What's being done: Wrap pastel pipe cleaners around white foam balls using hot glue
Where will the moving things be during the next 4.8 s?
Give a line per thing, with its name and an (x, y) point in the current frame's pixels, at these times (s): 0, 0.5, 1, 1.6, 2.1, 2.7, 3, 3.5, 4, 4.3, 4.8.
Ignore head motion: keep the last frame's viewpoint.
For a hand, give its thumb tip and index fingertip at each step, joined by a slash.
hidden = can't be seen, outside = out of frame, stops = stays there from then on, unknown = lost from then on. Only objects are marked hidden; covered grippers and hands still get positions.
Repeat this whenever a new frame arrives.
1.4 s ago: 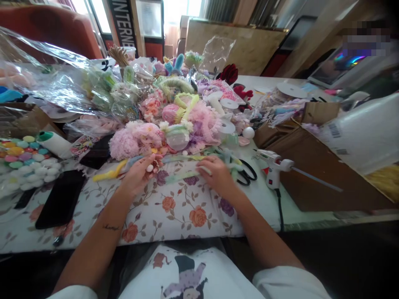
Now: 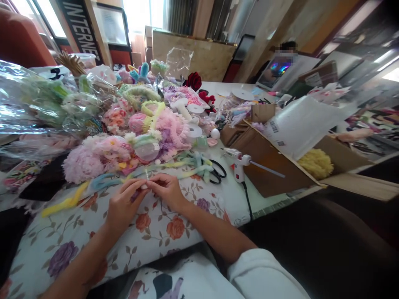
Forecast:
white foam ball with pearl loop: (145, 184) (134, 177) (134, 177) (131, 176) (134, 179) stops
white hot glue gun: (238, 162) (238, 162) (238, 160) (167, 186) (169, 192) stops
left hand: (147, 189)/(149, 182) (135, 179)/(134, 174) (134, 179)/(132, 173) (131, 177)/(129, 172) (135, 183)/(131, 176) (135, 184)/(131, 177) (137, 185)/(132, 179) (134, 183)/(129, 177) stops
right hand: (145, 183)/(146, 185) (232, 168)/(231, 167) (231, 168)/(236, 170) (160, 205)/(158, 195) (159, 205)/(160, 210) (159, 205)/(163, 214) (158, 206)/(163, 215) stops

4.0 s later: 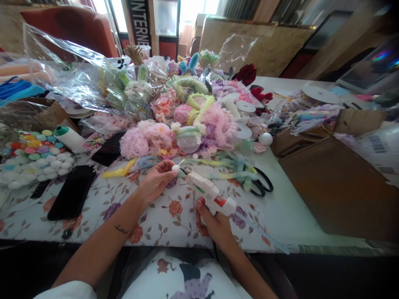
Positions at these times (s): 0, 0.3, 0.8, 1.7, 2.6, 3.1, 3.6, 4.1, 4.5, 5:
white foam ball with pearl loop: (176, 169) (176, 170) (175, 169) (176, 169) (176, 168) (173, 166) (174, 167) (168, 159) stops
white hot glue gun: (210, 193) (209, 192) (210, 192) (210, 192) (211, 192) (234, 195) (306, 180) (300, 182) stops
left hand: (178, 172)/(173, 165) (179, 173)/(174, 167) (178, 172)/(172, 165) (178, 172)/(173, 166) (177, 171)/(174, 164) (173, 168)/(170, 162) (174, 169)/(170, 161) (168, 163)/(164, 155) stops
right hand: (194, 200)/(198, 212) (195, 199)/(198, 212) (196, 199)/(198, 213) (196, 199)/(198, 210) (196, 199)/(198, 209) (214, 200)/(211, 198) (287, 184)/(288, 190) (298, 196)/(301, 194) (186, 178)/(183, 178) (183, 168)/(183, 172)

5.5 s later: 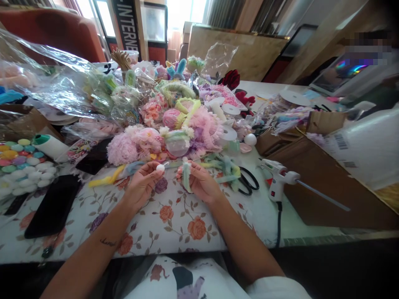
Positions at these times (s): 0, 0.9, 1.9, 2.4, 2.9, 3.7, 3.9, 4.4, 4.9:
white foam ball with pearl loop: (160, 169) (152, 163) (153, 163) (156, 165) (161, 169) (168, 177) stops
pastel green pipe cleaner: (212, 179) (197, 194) (206, 194) (217, 188) (212, 182) (206, 182) stops
left hand: (162, 170)/(159, 164) (153, 165)/(150, 160) (154, 166)/(152, 160) (157, 167)/(154, 162) (161, 171)/(159, 165) (173, 186)/(167, 176) stops
right hand: (187, 165)/(187, 167) (184, 169)/(184, 171) (165, 209)/(166, 213) (192, 182)/(194, 187) (193, 164)/(195, 168) (181, 175)/(181, 178) (180, 174)/(180, 178) (177, 177)/(178, 181) (176, 178)/(176, 179)

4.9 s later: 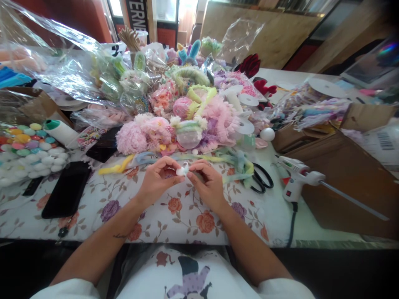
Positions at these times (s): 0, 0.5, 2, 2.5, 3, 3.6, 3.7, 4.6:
left hand: (185, 180)/(180, 170) (186, 181)/(181, 171) (182, 173)/(181, 165) (182, 176)/(183, 170) (179, 177)/(184, 171) (180, 175)/(179, 156) stops
right hand: (188, 171)/(188, 172) (188, 173)/(186, 174) (188, 177)/(186, 179) (190, 178)/(188, 178) (189, 175)/(185, 175) (190, 175)/(179, 170) (189, 175)/(179, 171) (186, 178)/(185, 173)

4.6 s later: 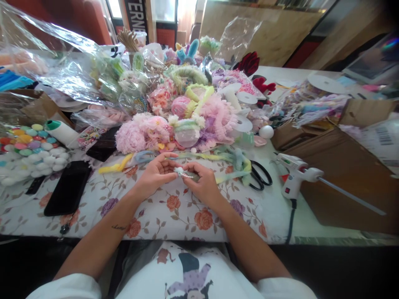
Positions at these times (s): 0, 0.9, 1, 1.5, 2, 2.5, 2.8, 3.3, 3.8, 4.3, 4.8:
left hand: (179, 173)/(178, 157) (179, 173)/(179, 160) (179, 173)/(179, 160) (178, 170)/(180, 163) stops

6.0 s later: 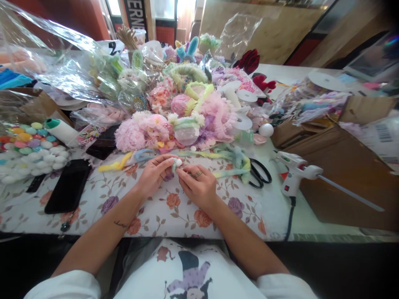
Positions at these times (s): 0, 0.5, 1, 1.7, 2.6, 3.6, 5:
white foam ball with pearl loop: (178, 163) (181, 169) (183, 170) (182, 171) (181, 172) (182, 175) (177, 164)
left hand: (175, 159)/(178, 158) (182, 166)/(183, 165) (183, 169)/(180, 168) (183, 170)/(182, 169) (181, 170)/(180, 170) (181, 171)/(180, 170) (175, 162)/(174, 161)
right hand: (182, 174)/(174, 173) (185, 167)/(183, 166) (185, 165)/(187, 170) stops

